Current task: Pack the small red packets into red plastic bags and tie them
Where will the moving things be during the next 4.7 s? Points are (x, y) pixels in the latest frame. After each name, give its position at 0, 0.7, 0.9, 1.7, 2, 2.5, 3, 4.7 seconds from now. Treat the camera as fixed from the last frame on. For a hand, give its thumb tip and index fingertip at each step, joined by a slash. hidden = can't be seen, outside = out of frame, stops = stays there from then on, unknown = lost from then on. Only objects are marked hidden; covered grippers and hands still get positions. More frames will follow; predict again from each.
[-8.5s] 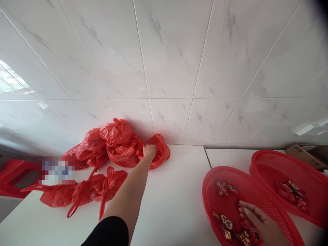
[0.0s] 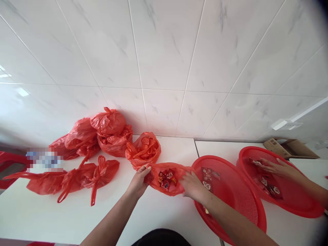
red plastic bag: (168, 179) (164, 170) (166, 168) (170, 185) (174, 181) (169, 181) (170, 182) (88, 168)
left hand: (152, 168)/(152, 167) (142, 157)/(146, 154) (150, 157)/(154, 153) (167, 171)/(169, 176) (166, 166)/(163, 171) (161, 177)/(161, 179) (158, 201)/(159, 184) (142, 152)/(142, 148)
right hand: (184, 191)/(181, 188) (189, 159)/(188, 161) (184, 157)/(187, 159) (172, 163)/(170, 176) (171, 169)/(167, 172) (173, 167)/(169, 165) (176, 167)/(172, 167) (201, 174)/(201, 170)

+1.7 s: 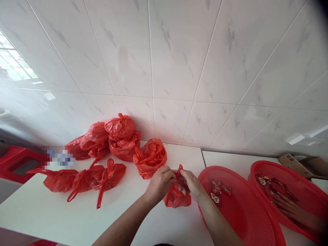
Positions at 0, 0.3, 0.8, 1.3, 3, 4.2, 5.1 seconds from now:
red plastic bag: (177, 194) (180, 190) (175, 190) (176, 190) (99, 169) stops
red plastic bag: hidden hidden hidden hidden hidden (164, 198) (167, 170)
left hand: (175, 178)/(177, 183) (174, 173)/(171, 178) (169, 184)/(168, 186) (164, 210)/(165, 192) (149, 157)/(150, 154) (163, 188)/(158, 193) (138, 181)/(135, 184)
right hand: (180, 170)/(178, 183) (179, 177)/(175, 179) (181, 174)/(176, 172) (183, 175)/(179, 175) (209, 186)/(209, 182) (169, 194)/(171, 182) unknown

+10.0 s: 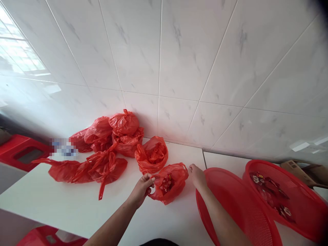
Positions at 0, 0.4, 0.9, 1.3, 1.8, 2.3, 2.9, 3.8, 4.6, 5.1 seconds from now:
red plastic bag: (169, 183) (174, 178) (175, 190) (176, 210) (176, 205) (174, 205) (174, 208) (158, 209) (79, 196) (79, 196)
left hand: (156, 179)/(151, 182) (161, 168)/(158, 171) (159, 177)/(161, 181) (169, 191)/(173, 188) (169, 187)/(168, 191) (168, 193)/(169, 195) (164, 199)/(167, 202) (146, 212)/(150, 210) (129, 159)/(134, 154) (161, 152)/(160, 150)
right hand: (189, 170)/(188, 170) (192, 170)/(193, 173) (196, 175)/(195, 184) (173, 186)/(172, 198) (179, 191)/(173, 198) (179, 191)/(175, 192) (179, 199)/(180, 193) (197, 206)/(196, 206) (193, 213)/(193, 214) unknown

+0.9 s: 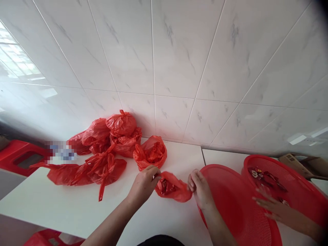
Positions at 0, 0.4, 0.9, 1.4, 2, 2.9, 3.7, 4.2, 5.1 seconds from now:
red plastic bag: (173, 187) (174, 207) (175, 202) (174, 202) (173, 206) (158, 207) (79, 197) stops
left hand: (157, 176)/(159, 179) (167, 189)/(171, 185) (168, 185)/(167, 189) (167, 191)/(167, 193) (163, 197)/(166, 200) (146, 210)/(150, 208) (128, 159)/(133, 154) (159, 151)/(158, 149) (130, 149)/(133, 147)
right hand: (193, 173)/(193, 181) (171, 184)/(170, 196) (177, 188)/(171, 196) (178, 189)/(173, 190) (177, 196)/(178, 190) (197, 202)/(196, 202) (193, 210)/(193, 211) unknown

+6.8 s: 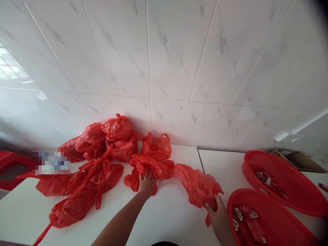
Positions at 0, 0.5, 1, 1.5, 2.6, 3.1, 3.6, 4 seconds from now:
red plastic bag: (199, 186) (189, 190) (192, 187) (183, 194) (186, 206) (185, 213) (185, 220) (182, 212)
left hand: (152, 187)/(156, 180) (163, 197)/(169, 192) (153, 192)/(157, 180) (175, 193)/(177, 198) (165, 184)/(164, 181) (163, 191)/(168, 185) (165, 206)/(165, 208) (166, 185)/(162, 189)
right hand: (206, 201)/(208, 195) (190, 203)/(190, 205) (193, 203)/(191, 207) (188, 207)/(189, 193) unknown

